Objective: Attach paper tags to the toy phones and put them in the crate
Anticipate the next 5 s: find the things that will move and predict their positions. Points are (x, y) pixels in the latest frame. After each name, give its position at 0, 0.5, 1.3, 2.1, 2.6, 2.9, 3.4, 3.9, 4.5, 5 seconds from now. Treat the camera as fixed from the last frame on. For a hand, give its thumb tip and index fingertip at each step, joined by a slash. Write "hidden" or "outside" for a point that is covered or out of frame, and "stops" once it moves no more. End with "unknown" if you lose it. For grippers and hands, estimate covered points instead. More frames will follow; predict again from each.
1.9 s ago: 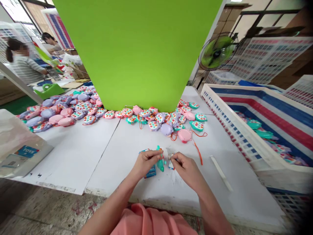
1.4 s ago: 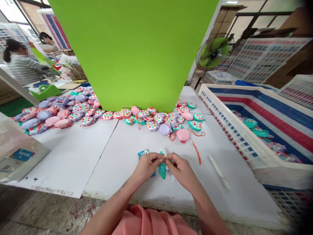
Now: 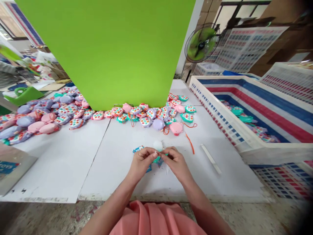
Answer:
green toy phone: (156, 160) (153, 160) (154, 161) (213, 125) (257, 136) stops
blue paper tag: (160, 163) (159, 159) (158, 161) (229, 120) hidden hidden hidden hidden hidden hidden
bundle of white plastic fasteners: (159, 146) (159, 146) (159, 146) (159, 146) (165, 156) (155, 152) (153, 157) (164, 158) (173, 158) (173, 158)
left hand: (158, 154)/(158, 154) (153, 151)/(154, 151) (155, 153)/(156, 154) (148, 158)/(151, 156) (151, 158)/(154, 157) (148, 152)/(150, 148) (145, 148)/(148, 149) (151, 154)/(154, 157) (144, 151)/(145, 153) (139, 151)/(136, 148)
right hand: (161, 154)/(160, 155) (161, 154)/(158, 155) (160, 155)/(158, 160) (245, 112)/(237, 113) (166, 146)/(168, 145) (161, 154)/(161, 154) (158, 161)/(158, 158) (161, 158)/(156, 151) (172, 149)/(172, 148) (174, 150)/(173, 151)

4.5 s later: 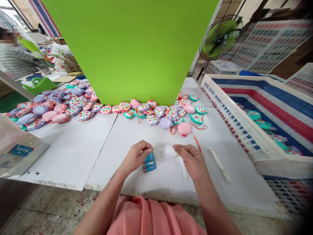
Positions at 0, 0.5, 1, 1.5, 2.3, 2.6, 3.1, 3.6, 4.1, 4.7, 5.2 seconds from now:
blue paper tag: hidden (144, 145) (157, 152) (158, 153) (161, 163) (161, 161) (184, 127) (179, 123) (174, 119) (173, 138) (179, 137)
purple toy phone: (166, 123) (166, 123) (166, 123) (166, 123) (166, 123) (166, 123) (166, 123) (159, 126) (146, 146) (154, 144) (172, 158)
purple toy phone: hidden hidden hidden hidden hidden hidden hidden (163, 116) (146, 135) stops
pink toy phone: (184, 129) (184, 129) (184, 129) (184, 129) (184, 129) (184, 129) (184, 129) (172, 134) (167, 138) stops
left hand: (151, 149)/(152, 151) (144, 148)/(142, 145) (158, 153)/(157, 153) (157, 155)/(161, 156) (158, 162)/(159, 163) (157, 163)/(156, 167) (153, 156)/(156, 156) (139, 148)/(142, 143) (143, 146)/(144, 137) (155, 144)/(147, 131) (168, 161)/(165, 151)
right hand: (180, 149)/(180, 149) (182, 151)/(182, 152) (164, 154)/(162, 156) (164, 154)/(162, 158) (162, 161)/(159, 156) (162, 166)/(161, 169) (186, 128)/(186, 130) (167, 113)/(166, 117) (175, 119)/(173, 120) (174, 139)/(172, 140) (178, 141)/(177, 140)

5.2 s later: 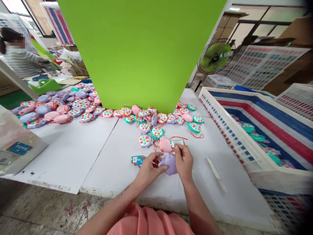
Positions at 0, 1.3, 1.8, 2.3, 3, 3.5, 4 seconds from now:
blue paper tag: (177, 143) (178, 176) (171, 180) (171, 175) (172, 173) (168, 175) (168, 170)
purple toy phone: (170, 163) (170, 171) (170, 169) (169, 175) (167, 177) (166, 178) (165, 173)
left hand: (166, 166)/(163, 156) (168, 162)/(166, 166) (169, 170)/(170, 173) (170, 169)/(177, 167) (177, 180)/(182, 183) (167, 165)/(163, 164) (166, 166)/(166, 165)
right hand: (176, 147)/(175, 146) (179, 171)/(180, 177) (171, 171)/(173, 179) (172, 168)/(172, 169) (171, 164)/(172, 168) (172, 167)/(169, 167) (172, 167)/(168, 168)

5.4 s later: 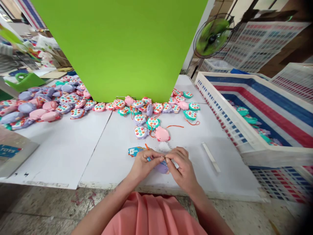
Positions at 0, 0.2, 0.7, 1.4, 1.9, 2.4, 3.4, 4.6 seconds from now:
bundle of white plastic fasteners: (165, 148) (165, 148) (165, 148) (165, 148) (161, 153) (159, 157) (183, 159) (183, 159)
blue paper tag: (164, 163) (164, 165) (163, 167) (280, 109) hidden hidden hidden hidden
purple toy phone: (162, 168) (161, 169) (162, 170) (270, 134) stops
left hand: (164, 158)/(165, 158) (164, 158)/(162, 157) (165, 158)/(163, 158) (157, 158)/(160, 155) (156, 152)/(159, 148) (155, 150)/(155, 152) (145, 150)/(147, 152) (144, 146)/(145, 146)
right hand: (169, 159)/(166, 161) (168, 160)/(166, 163) (167, 159)/(165, 161) (211, 125)/(206, 125) (166, 156)/(165, 154) (164, 159)/(162, 157) (172, 150)/(170, 150) (155, 153)/(155, 156)

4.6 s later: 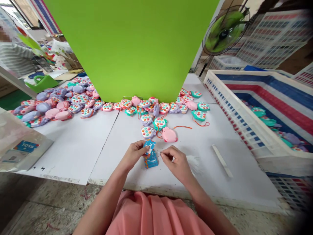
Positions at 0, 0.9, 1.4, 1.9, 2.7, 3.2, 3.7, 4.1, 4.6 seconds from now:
blue paper tag: (149, 147) (161, 157) (163, 165) (167, 155) (172, 154) (174, 158) stops
purple toy phone: (148, 132) (148, 132) (148, 132) (148, 132) (148, 137) (147, 140) (144, 137) (141, 137) (158, 141)
left hand: (152, 147)/(152, 146) (161, 153)/(161, 151) (162, 156)/(164, 158) (163, 142)/(163, 144) (153, 128)/(152, 130) (156, 129)/(154, 129) (156, 133)/(155, 134) (154, 133)/(154, 132) (162, 132)/(162, 136)
right hand: (163, 154)/(162, 157) (164, 156)/(164, 159) (165, 154)/(159, 153) (168, 155)/(168, 158) (173, 153)/(172, 156) (176, 158)/(176, 161) (178, 159)/(177, 162) (178, 159)/(178, 162) (177, 155)/(177, 160)

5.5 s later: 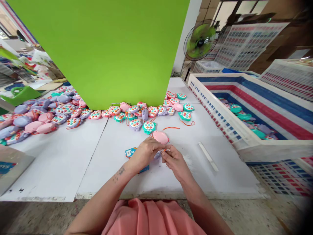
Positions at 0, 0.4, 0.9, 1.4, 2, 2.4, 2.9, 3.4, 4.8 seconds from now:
bundle of white plastic fasteners: (184, 162) (184, 162) (184, 162) (184, 162) (184, 162) (184, 162) (184, 162) (184, 162) (167, 160)
blue paper tag: (164, 155) hidden hidden hidden (156, 159) (156, 160) (156, 161) (156, 162) hidden
left hand: (162, 148)/(167, 148) (164, 150)/(170, 150) (167, 162)/(169, 163) (161, 153)/(163, 152) (154, 154)/(156, 153) (154, 155)/(157, 154) (154, 156)/(157, 154) (156, 158)/(154, 159) (158, 159)/(160, 156)
right hand: (161, 151)/(161, 150) (160, 154)/(157, 153) (163, 151)/(163, 150) (163, 152)/(163, 151) (159, 155)/(158, 157) (159, 156)/(158, 159) (160, 156)/(158, 159) (159, 158)/(158, 160) (158, 164)/(156, 149)

